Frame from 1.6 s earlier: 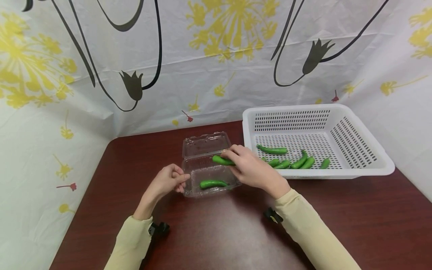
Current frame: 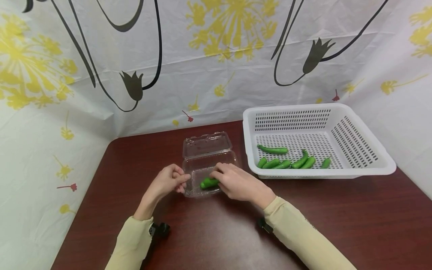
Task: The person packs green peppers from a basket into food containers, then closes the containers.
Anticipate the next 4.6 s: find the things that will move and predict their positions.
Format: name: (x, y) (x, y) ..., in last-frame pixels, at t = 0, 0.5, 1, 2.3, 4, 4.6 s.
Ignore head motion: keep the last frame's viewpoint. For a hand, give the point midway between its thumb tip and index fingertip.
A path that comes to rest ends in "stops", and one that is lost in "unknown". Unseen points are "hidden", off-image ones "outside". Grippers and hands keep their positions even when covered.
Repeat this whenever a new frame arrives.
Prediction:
right hand: (218, 180) (217, 180) (215, 183) (222, 174) (264, 152) (273, 155)

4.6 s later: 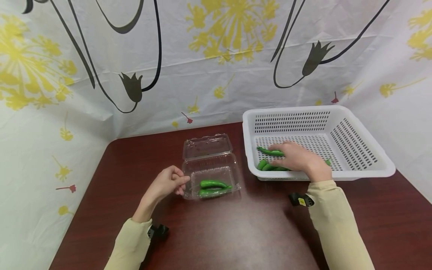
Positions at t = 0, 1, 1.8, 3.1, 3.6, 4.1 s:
green pepper: hidden hidden hidden (276, 159) (279, 156) (279, 149)
right hand: (272, 157) (279, 163) (282, 165) (287, 155) (291, 152) (291, 146)

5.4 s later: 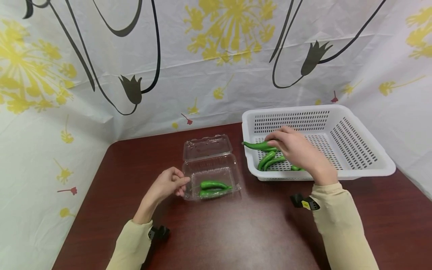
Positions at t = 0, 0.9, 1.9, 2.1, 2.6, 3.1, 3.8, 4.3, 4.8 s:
green pepper: (259, 146) (247, 148) (233, 154) (231, 155) (225, 159) (220, 163) (215, 169) (213, 172) (211, 176)
right hand: (271, 143) (260, 145) (246, 151) (244, 151) (237, 155) (232, 159) (227, 164) (224, 168) (223, 171)

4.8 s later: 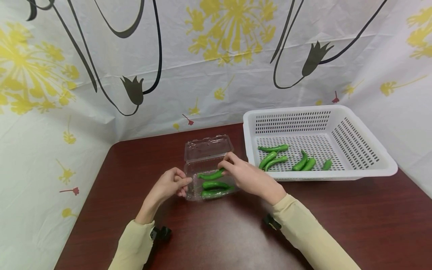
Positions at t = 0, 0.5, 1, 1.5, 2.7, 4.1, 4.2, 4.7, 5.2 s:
green pepper: (213, 176) (211, 182) (208, 189) (207, 191) (212, 190) (216, 189) stops
right hand: (224, 171) (221, 179) (217, 186) (217, 189) (223, 189) (241, 160) (243, 160) (253, 156) (258, 155)

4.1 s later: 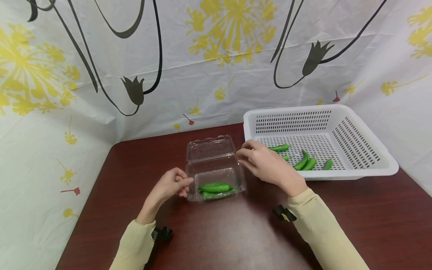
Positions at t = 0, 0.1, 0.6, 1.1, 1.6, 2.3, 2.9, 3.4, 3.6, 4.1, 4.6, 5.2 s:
right hand: (241, 160) (243, 159) (253, 156) (258, 154) (268, 152) (282, 151) (288, 157) (290, 161) (290, 164) (295, 166) (300, 168) (302, 167)

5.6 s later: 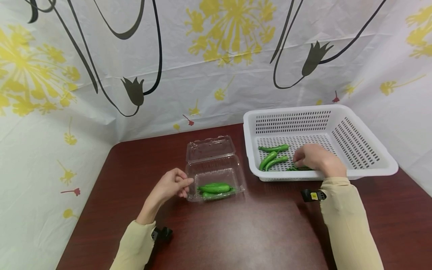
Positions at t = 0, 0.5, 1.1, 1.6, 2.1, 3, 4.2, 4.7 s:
green pepper: (299, 163) (297, 152) (298, 148) (297, 146) (293, 144) (283, 145) (260, 152) (251, 157)
right hand: (298, 164) (292, 154) (293, 150) (291, 149) (289, 146) (279, 146) (254, 154) (245, 158)

